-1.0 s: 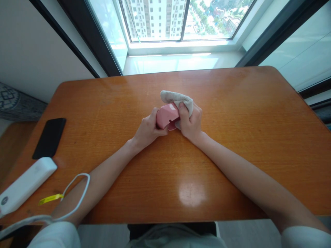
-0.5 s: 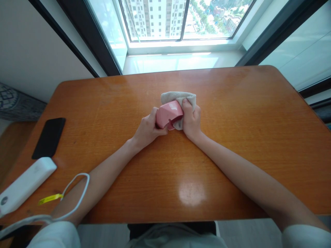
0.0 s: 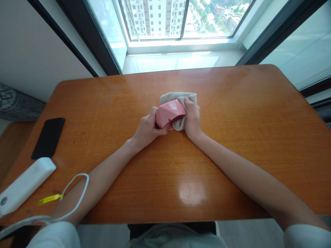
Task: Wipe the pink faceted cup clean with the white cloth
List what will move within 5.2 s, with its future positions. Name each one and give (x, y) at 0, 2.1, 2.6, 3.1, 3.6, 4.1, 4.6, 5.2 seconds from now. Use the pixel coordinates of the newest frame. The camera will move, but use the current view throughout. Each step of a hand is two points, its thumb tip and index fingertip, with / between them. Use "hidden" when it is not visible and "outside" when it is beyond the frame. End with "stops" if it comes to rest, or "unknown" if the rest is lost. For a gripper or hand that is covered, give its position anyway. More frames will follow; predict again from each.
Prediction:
pink faceted cup: (170, 114) hidden hidden (160, 119) (164, 118) (168, 116) stops
white cloth: (180, 101) (172, 107) (173, 104) (165, 108) (171, 102) (177, 100) stops
right hand: (187, 96)/(181, 109) (151, 132)/(143, 120) (154, 124)/(146, 108) (159, 115)/(152, 101) (170, 104)/(159, 99) (179, 98)/(168, 103) (186, 97)/(179, 111) (186, 95)/(183, 111)

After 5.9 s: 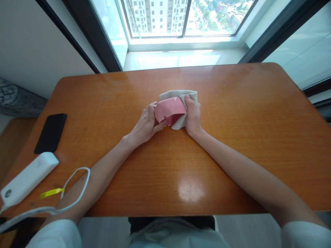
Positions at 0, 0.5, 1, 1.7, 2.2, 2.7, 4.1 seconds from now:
pink faceted cup: (170, 111) (171, 114) (164, 119) (161, 120) (159, 120) (164, 119) (170, 116)
white cloth: (181, 97) (183, 100) (169, 109) (160, 116) (165, 112) (173, 107) (181, 102)
left hand: (168, 122)/(161, 110) (171, 127)/(167, 105) (171, 129)/(168, 107) (166, 126)/(166, 110) (168, 124)/(161, 114) (169, 126)/(162, 106) (168, 127)/(162, 103)
right hand: (189, 93)/(181, 108) (189, 99)/(175, 103) (164, 111)/(163, 110) (154, 121)/(156, 115) (159, 114)/(157, 112) (171, 110)/(159, 108) (189, 93)/(184, 109)

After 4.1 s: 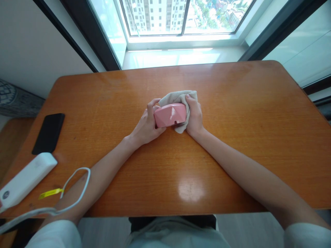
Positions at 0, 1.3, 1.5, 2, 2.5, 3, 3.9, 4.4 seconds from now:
pink faceted cup: (170, 115) (164, 122) (162, 121) (165, 120) (168, 118) (170, 117) (173, 116) (173, 116)
white cloth: (181, 101) (170, 108) (168, 108) (173, 103) (180, 101) (181, 101) (185, 100) (186, 100)
left hand: (168, 126)/(161, 102) (170, 131)/(167, 114) (171, 128)/(166, 117) (168, 128)/(165, 113) (166, 129)/(165, 109) stops
right hand: (189, 91)/(183, 108) (164, 110)/(166, 113) (162, 111)/(165, 112) (168, 105)/(162, 111) (179, 100)/(167, 108) (184, 99)/(172, 107) (194, 91)/(182, 105) (195, 88)/(188, 106)

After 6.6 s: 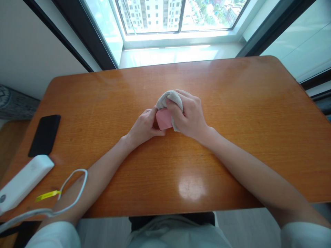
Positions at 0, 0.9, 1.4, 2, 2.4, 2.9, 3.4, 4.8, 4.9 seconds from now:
pink faceted cup: (164, 119) (166, 116) (168, 115) (170, 113) (171, 113) (170, 114) (161, 124) (165, 118) (166, 118)
white cloth: (172, 99) (176, 97) (179, 97) (183, 97) (183, 97) (181, 95) (165, 107) (172, 101) (173, 100)
left hand: (162, 129)/(163, 114) (162, 127)/(164, 109) (161, 127)/(164, 104) (161, 127)/(164, 102) (161, 126)/(163, 104) (169, 128)/(168, 107) unknown
right hand: (166, 99)/(160, 108) (177, 94)/(168, 106) (182, 93)/(175, 106) (186, 88)/(176, 100) (170, 91)/(171, 100) (182, 83)/(186, 104) (159, 110)/(164, 115) (171, 98)/(166, 111) (172, 98)/(169, 110)

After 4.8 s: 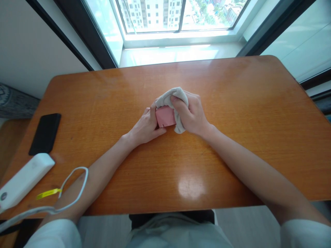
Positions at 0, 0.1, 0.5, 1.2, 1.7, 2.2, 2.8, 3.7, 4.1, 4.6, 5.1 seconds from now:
pink faceted cup: (165, 117) (166, 116) (167, 115) (171, 114) (169, 113) (164, 125) (162, 121) (166, 116) (168, 115) stops
white cloth: (173, 99) (174, 99) (178, 98) (183, 97) (181, 94) (166, 105) (166, 104) (177, 100) (182, 99) stops
left hand: (164, 127)/(163, 106) (163, 127)/(162, 106) (162, 128)/(162, 99) (165, 127)/(162, 97) (169, 126)/(167, 105) (169, 131)/(171, 119) (166, 129)/(164, 117) (162, 128)/(164, 109) (162, 127)/(166, 110) (160, 126)/(165, 112) (170, 129)/(162, 101)
right hand: (171, 97)/(167, 109) (173, 96)/(170, 109) (181, 95)/(176, 108) (189, 87)/(183, 100) (184, 81)/(186, 100) (159, 107)/(166, 114) (161, 105)/(161, 112) (180, 95)/(177, 110) (187, 91)/(178, 105) (192, 86)/(183, 99) (191, 85)/(186, 100)

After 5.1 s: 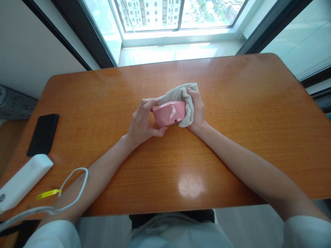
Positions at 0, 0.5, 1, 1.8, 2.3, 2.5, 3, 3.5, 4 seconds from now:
pink faceted cup: (170, 114) (170, 111) (162, 119) (166, 113) (169, 112) (168, 113) (163, 119) hidden hidden
white cloth: (183, 97) (180, 91) (166, 102) (179, 98) (183, 98) (182, 98) (171, 104) (161, 104) (163, 105)
left hand: (169, 128)/(160, 100) (169, 124)/(165, 105) (167, 127)/(163, 114) (164, 123)/(159, 111) (160, 123)/(157, 111) (161, 123)/(156, 112) (171, 130)/(168, 108) (170, 129)/(164, 117) (166, 127)/(159, 119)
right hand: (190, 84)/(185, 99) (181, 77)/(185, 98) (160, 103)/(162, 108) (183, 87)/(179, 106) (195, 84)/(183, 98) (193, 83)/(185, 100) (168, 97)/(170, 109) (159, 104)/(162, 107) (161, 99)/(161, 108)

